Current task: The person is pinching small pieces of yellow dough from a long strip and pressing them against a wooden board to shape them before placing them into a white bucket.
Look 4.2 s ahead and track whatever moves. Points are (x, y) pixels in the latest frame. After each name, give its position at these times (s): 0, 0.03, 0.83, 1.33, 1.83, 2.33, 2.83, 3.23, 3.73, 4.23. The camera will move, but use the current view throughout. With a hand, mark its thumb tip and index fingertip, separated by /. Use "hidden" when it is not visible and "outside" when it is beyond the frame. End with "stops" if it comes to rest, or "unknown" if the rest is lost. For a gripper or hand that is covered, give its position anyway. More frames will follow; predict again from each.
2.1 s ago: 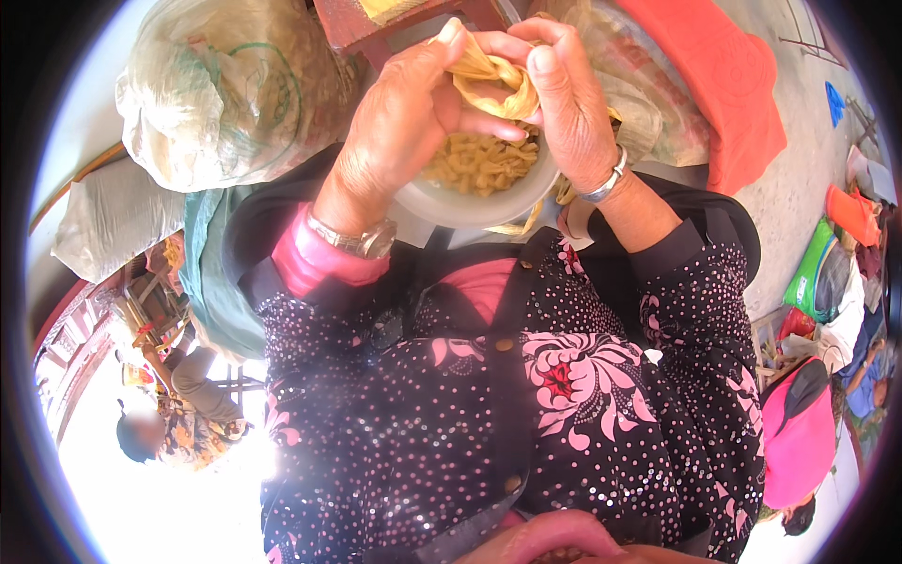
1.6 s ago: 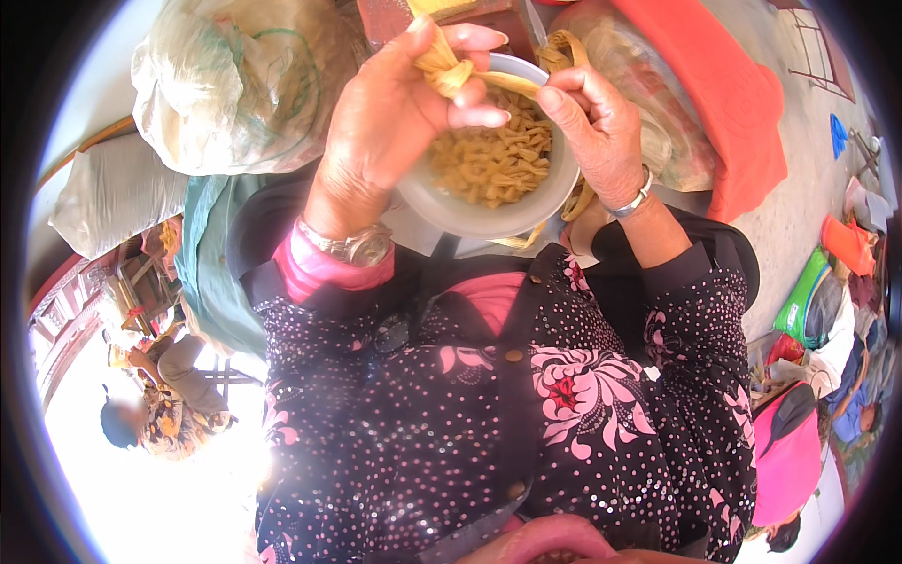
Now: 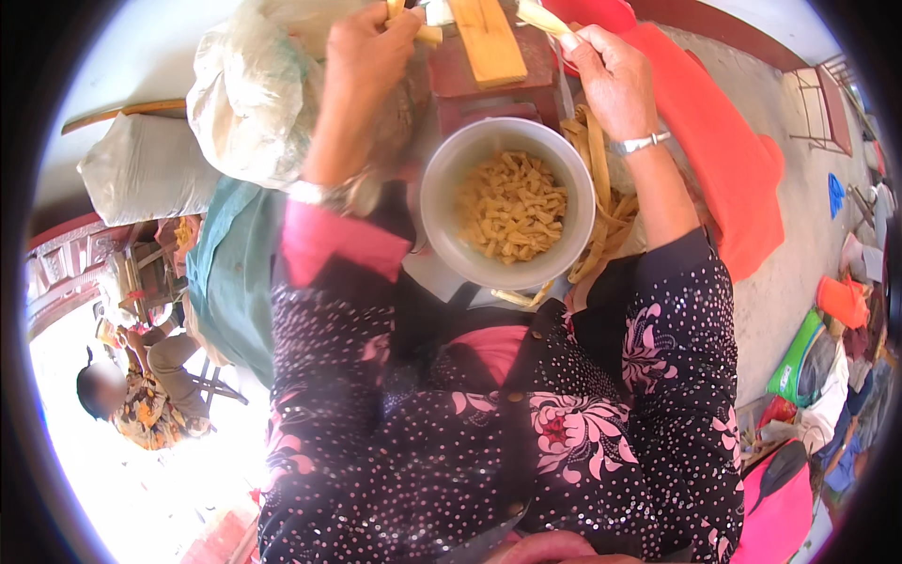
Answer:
long yellow dough strip: (543, 18) (543, 25) (585, 166) (538, 150) (534, 154) (541, 142) (532, 166) (524, 138) (512, 141) (512, 131)
left hand: (416, 24)/(411, 43) (435, 40)/(423, 66) (555, 147)/(559, 164) (521, 133)/(524, 121) (517, 119)/(531, 109) (563, 129)/(559, 104) (517, 101)/(571, 134) (482, 82)/(533, 111) (426, 74)/(488, 90) (486, 96)/(497, 116)
right hand: (558, 42)/(563, 48) (557, 52)/(560, 57) (474, 240)/(485, 231) (546, 121)/(527, 137) (549, 124)/(540, 127) (553, 120)/(525, 126) (597, 117)/(573, 127) (566, 146)/(551, 141) (553, 162)/(548, 182) (523, 153)/(520, 165)

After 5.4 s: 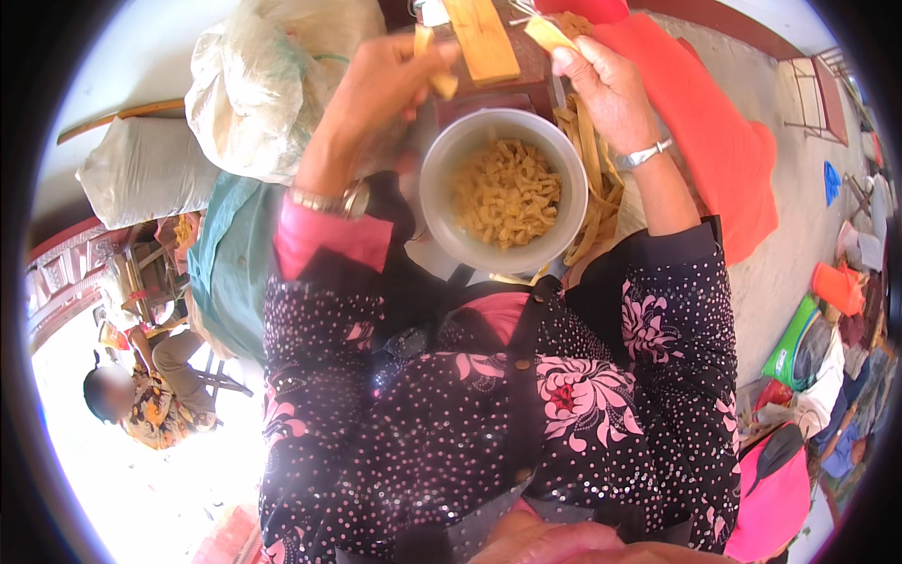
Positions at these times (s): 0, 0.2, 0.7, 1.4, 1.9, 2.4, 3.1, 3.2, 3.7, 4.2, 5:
long yellow dough strip: (550, 35) (474, 115) (567, 168) (520, 163) (530, 148) (536, 160) (516, 135) (510, 134) (497, 138) (521, 163) (550, 195)
left hand: (451, 50)/(442, 80) (495, 158)/(480, 181) (526, 162)/(531, 169) (517, 142)/(518, 136) (519, 135)/(529, 104) (534, 129)/(547, 123) (453, 78)/(512, 99) (479, 92)/(515, 108) (463, 97)/(471, 105) outside (512, 173)/(531, 201)
right hand: (548, 54)/(551, 64) (490, 142)/(500, 148) (467, 209)/(475, 201) (517, 130)/(514, 154) (547, 137)/(541, 149) (555, 133)/(553, 123) (541, 151)/(540, 150) (537, 151)/(537, 149) (528, 152)/(531, 170) outside/(544, 9) (441, 256)/(451, 246)

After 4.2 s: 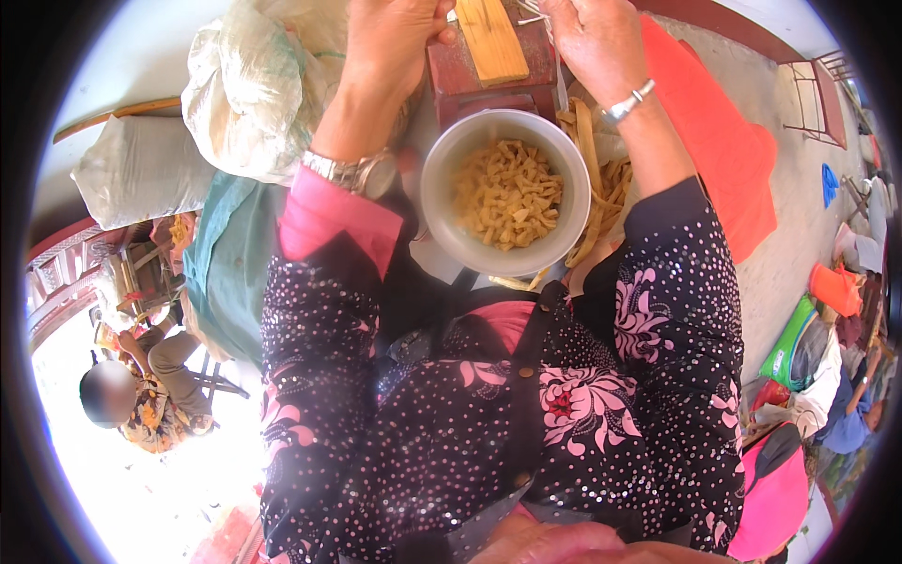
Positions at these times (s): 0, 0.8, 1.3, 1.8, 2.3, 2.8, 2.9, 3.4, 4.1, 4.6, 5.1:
long yellow dough strip: (529, 166) (556, 199) (568, 180) (581, 201) (499, 234) (516, 224) (505, 228) (506, 241) (491, 234) (478, 219) (475, 214)
left hand: outside (518, 175)/(536, 204) (496, 204)/(511, 211) (484, 216)/(487, 211) (487, 210)/(496, 184) (530, 241)/(535, 187) (534, 235)/(531, 187) (484, 190)/(529, 199) (419, 158)/(443, 181) (402, 151)/(454, 158) (452, 186)/(462, 187)
right hand: outside/(557, 11) (445, 259)/(455, 249) (510, 207)/(515, 204) (495, 199)/(486, 218) (516, 231)/(513, 217) (532, 215)/(518, 228) (528, 214)/(516, 226) (526, 234)/(535, 213) (502, 264)/(522, 257) (501, 261)/(522, 260) (484, 236)/(483, 230)

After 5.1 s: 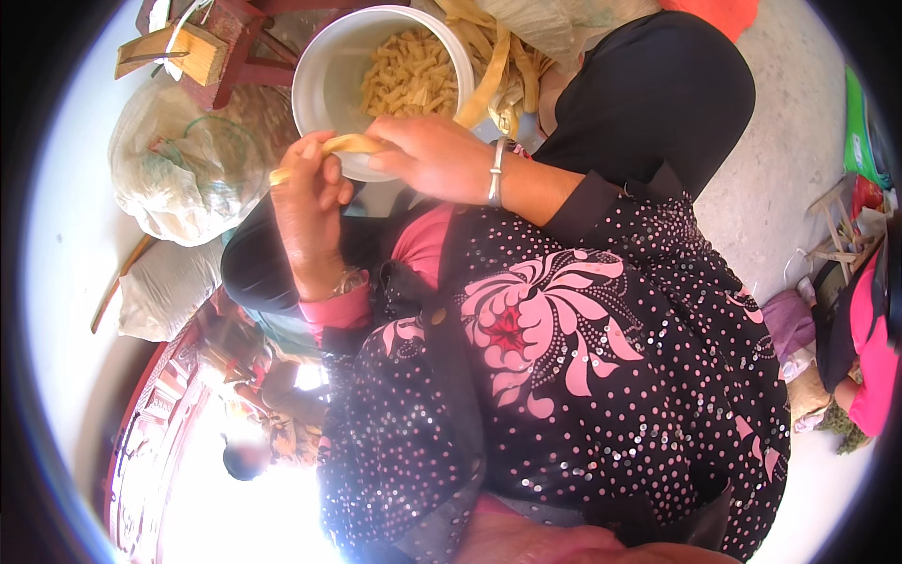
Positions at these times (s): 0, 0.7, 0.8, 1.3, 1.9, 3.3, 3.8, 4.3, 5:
long yellow dough strip: (355, 144) (281, 106) (244, 80) (182, 24) (225, 34) (303, 69) (254, 81) (246, 79) (265, 66)
left hand: (309, 143)/(329, 131) (234, 126)/(249, 118) (202, 113)/(217, 104) (160, 58)/(170, 52) (238, 69)/(262, 90) (277, 63)/(268, 57) (220, 102)/(225, 47) (260, 58)/(275, 23) (177, 112)/(223, 62)
right hand: (374, 157)/(381, 149) (308, 96)/(346, 78) (268, 66)/(302, 45) outside (252, 33)/(278, 14) (272, 53)/(303, 67) (254, 62)/(270, 64) (266, 60)/(285, 73) (321, 36)/(346, 23)

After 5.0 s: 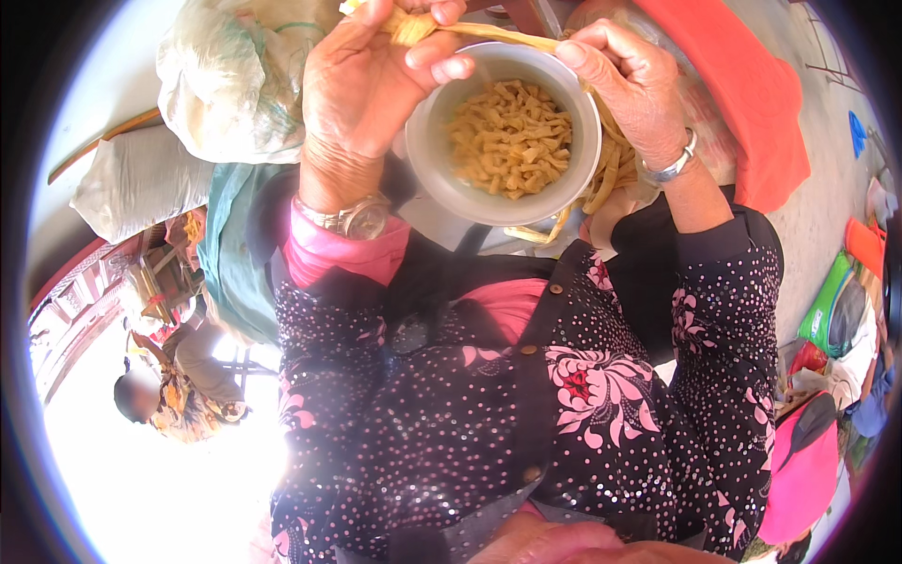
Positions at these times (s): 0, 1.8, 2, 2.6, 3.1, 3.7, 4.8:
long yellow dough strip: (486, 32) outside (526, 92) (488, 120) (521, 38) (519, 49) (522, 61)
left hand: outside (444, 52)/(443, 70) (511, 83)/(529, 93) (531, 40)/(546, 54) (505, 26)/(518, 15) (483, 29)/outside outside/(556, 33)
right hand: (553, 56)/(562, 58) (479, 28)/(492, 32) (422, 199)/(438, 180) (434, 193)/(445, 178) (547, 1)/(545, 14) (540, 19)/(527, 34) (583, 18)/(547, 4)

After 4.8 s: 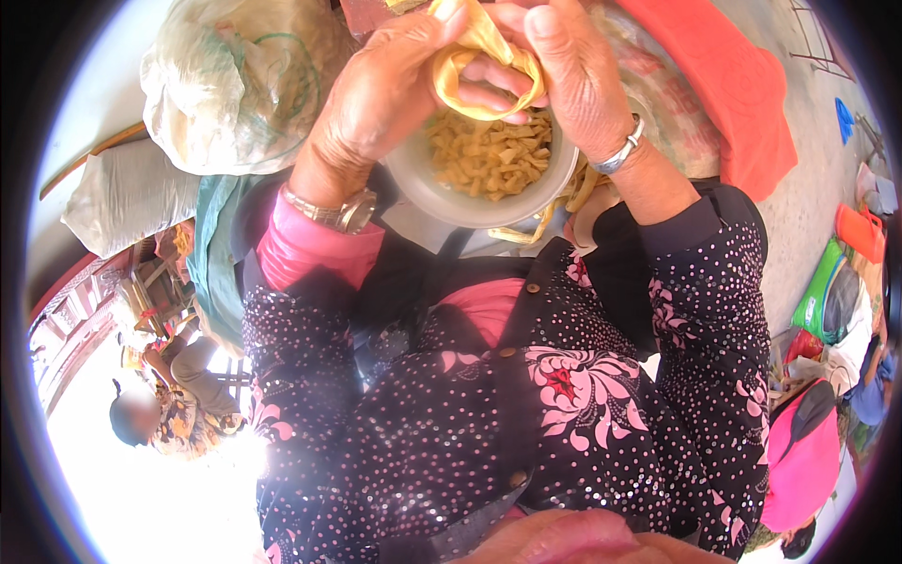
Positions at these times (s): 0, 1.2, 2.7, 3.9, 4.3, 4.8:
long yellow dough strip: (483, 59) (459, 51) (366, 115) (458, 17) (461, 34) (417, 25)
left hand: outside/(520, 29) (450, 17)/(457, 36) (430, 89)/(448, 54) (450, 20)/(454, 6) (453, 21)/(452, 8) outside
right hand: (540, 10)/outside (481, 64)/(471, 61) (418, 105)/(416, 97) outside (446, 11)/(464, 63) outside

